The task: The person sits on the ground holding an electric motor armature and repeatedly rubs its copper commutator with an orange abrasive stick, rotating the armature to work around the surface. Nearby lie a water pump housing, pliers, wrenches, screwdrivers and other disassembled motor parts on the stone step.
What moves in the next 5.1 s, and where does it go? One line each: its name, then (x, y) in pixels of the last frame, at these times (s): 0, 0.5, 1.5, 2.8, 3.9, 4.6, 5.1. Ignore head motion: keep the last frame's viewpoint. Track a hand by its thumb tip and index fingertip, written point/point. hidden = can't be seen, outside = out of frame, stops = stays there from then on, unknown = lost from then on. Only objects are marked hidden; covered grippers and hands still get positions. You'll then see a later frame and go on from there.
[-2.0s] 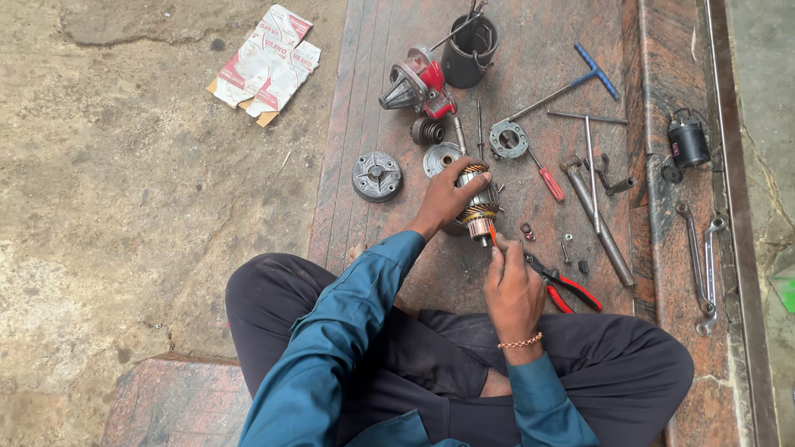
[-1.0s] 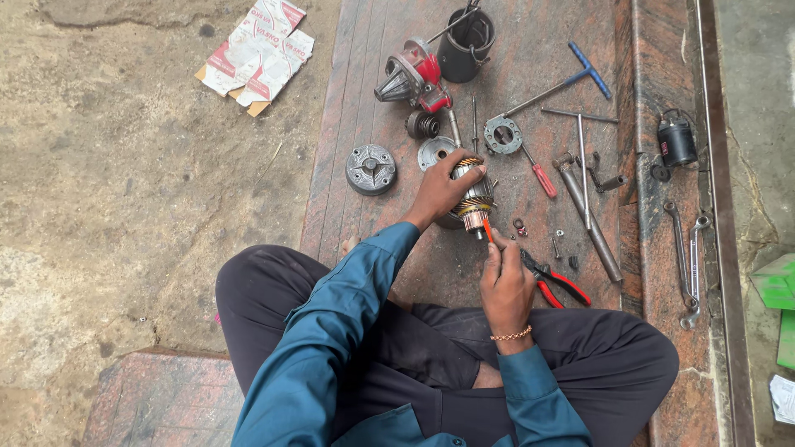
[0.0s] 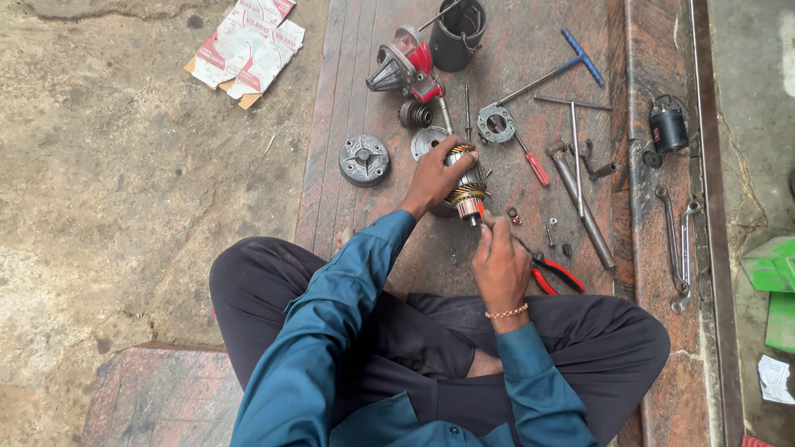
orange abrasive stick: (482, 212) (481, 211) (509, 218) (477, 224) (480, 212) stops
right hand: (485, 225)/(488, 214) (484, 225)/(488, 216) (509, 235)/(516, 217) (481, 233)/(488, 247) (480, 223)/(490, 233) stops

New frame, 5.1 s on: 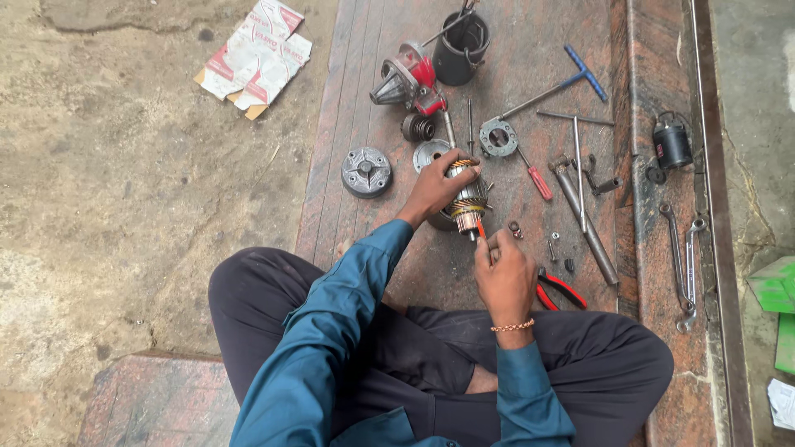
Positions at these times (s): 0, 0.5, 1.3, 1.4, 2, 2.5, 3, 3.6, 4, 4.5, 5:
orange abrasive stick: (481, 231) (479, 224) (496, 232) (499, 234) (477, 237) (481, 239) (483, 233) (482, 227) (480, 237) stops
right hand: (481, 238)/(490, 245) (479, 232)/(490, 244) (501, 241)/(486, 251) (503, 243)/(489, 252) (480, 246)/(483, 259) (481, 249)/(489, 260) (481, 239)/(492, 249) (483, 238)/(494, 245) (480, 245)/(491, 255) (486, 243)/(497, 257) (487, 244)/(495, 258)

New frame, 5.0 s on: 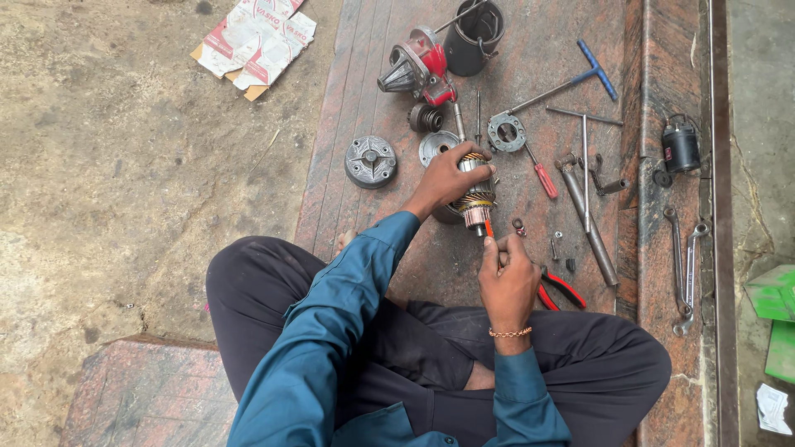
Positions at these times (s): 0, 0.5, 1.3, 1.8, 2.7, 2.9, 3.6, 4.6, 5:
right hand: (489, 240)/(497, 255) (489, 237)/(495, 254) (489, 234)/(501, 243) (495, 235)/(505, 252) (490, 228)/(501, 240) (492, 222)/(504, 233) (506, 227)/(496, 234) (488, 236)/(484, 253) (489, 236)/(484, 243)

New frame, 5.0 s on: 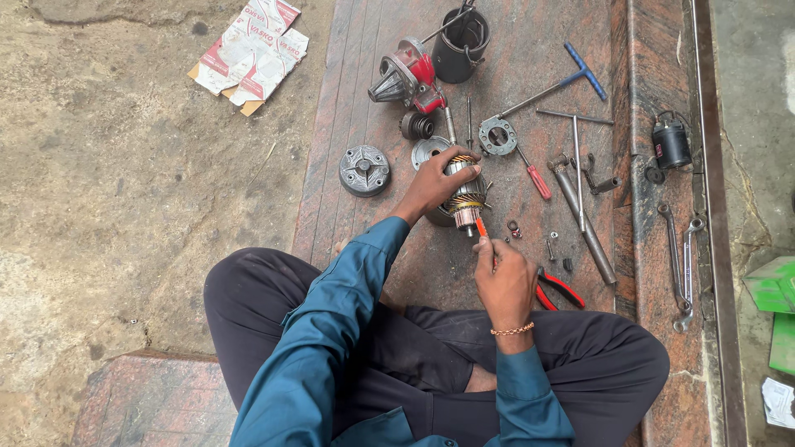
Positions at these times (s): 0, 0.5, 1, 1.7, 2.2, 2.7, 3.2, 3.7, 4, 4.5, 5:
orange abrasive stick: (482, 230) (483, 223) (483, 223) (480, 217) (482, 225) (482, 224) (506, 217) (491, 227) (489, 230) (483, 242) (485, 237)
right hand: (483, 239)/(480, 246) (485, 230)/(491, 244) (486, 230)/(494, 242) (481, 228)/(487, 242) (481, 231)/(488, 242) (478, 228)/(488, 242) (507, 229)/(499, 247) (495, 233)/(477, 248) (494, 238)/(478, 254) (476, 245)/(480, 255) (487, 252)/(489, 226)

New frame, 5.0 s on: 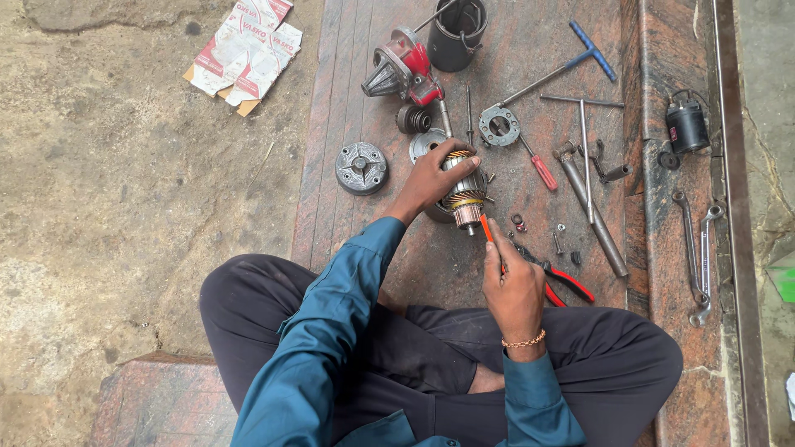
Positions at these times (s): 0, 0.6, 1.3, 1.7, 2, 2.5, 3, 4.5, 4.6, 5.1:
motor armature with copper commutator: (462, 184) (465, 182) (466, 180) (466, 179) (466, 179) (465, 180) (473, 181) (479, 172) stops
left hand: (475, 162)/(470, 154) (478, 161)/(472, 154) (478, 157)/(468, 153) (478, 158)/(470, 152) (477, 158)/(469, 152) (476, 158)/(467, 152) (484, 160)/(475, 152) (490, 151)/(479, 138) stops
right hand: (490, 247)/(492, 220) (484, 240)/(489, 214) (486, 232)/(489, 209) (489, 232)/(490, 211) (488, 231)/(490, 209) (487, 227)/(488, 206) (490, 239)/(491, 214) (493, 252)/(494, 230) (496, 252)/(500, 227) (502, 231)/(502, 209)

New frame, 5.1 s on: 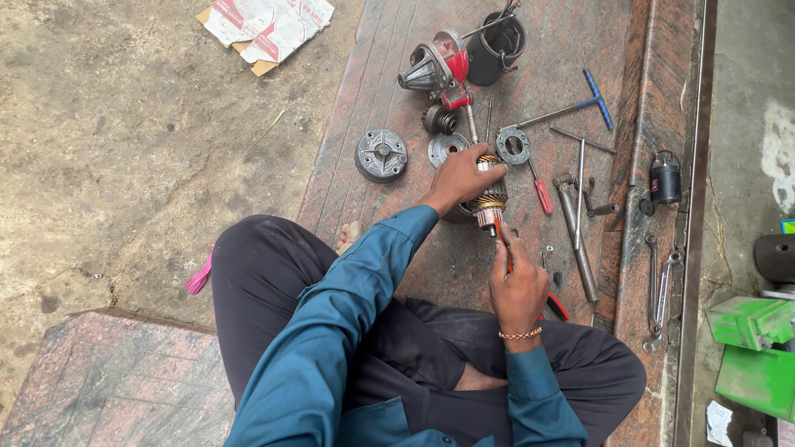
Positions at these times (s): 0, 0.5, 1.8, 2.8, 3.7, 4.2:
motor armature with copper commutator: (488, 187) (492, 185) (471, 191) (461, 190) (467, 184) (505, 246)
orange abrasive stick: (502, 237) (499, 235) (531, 247) stops
left hand: (502, 170)/(491, 158) (508, 170)/(494, 152) (487, 169)/(479, 165) (478, 196)/(484, 188) (461, 158)/(481, 158) (523, 254)/(548, 234)
right hand: (502, 244)/(506, 224) (502, 239)/(504, 218) (514, 241)/(534, 228) (455, 242)/(445, 246) (449, 235)/(455, 222) (498, 251)/(540, 221)

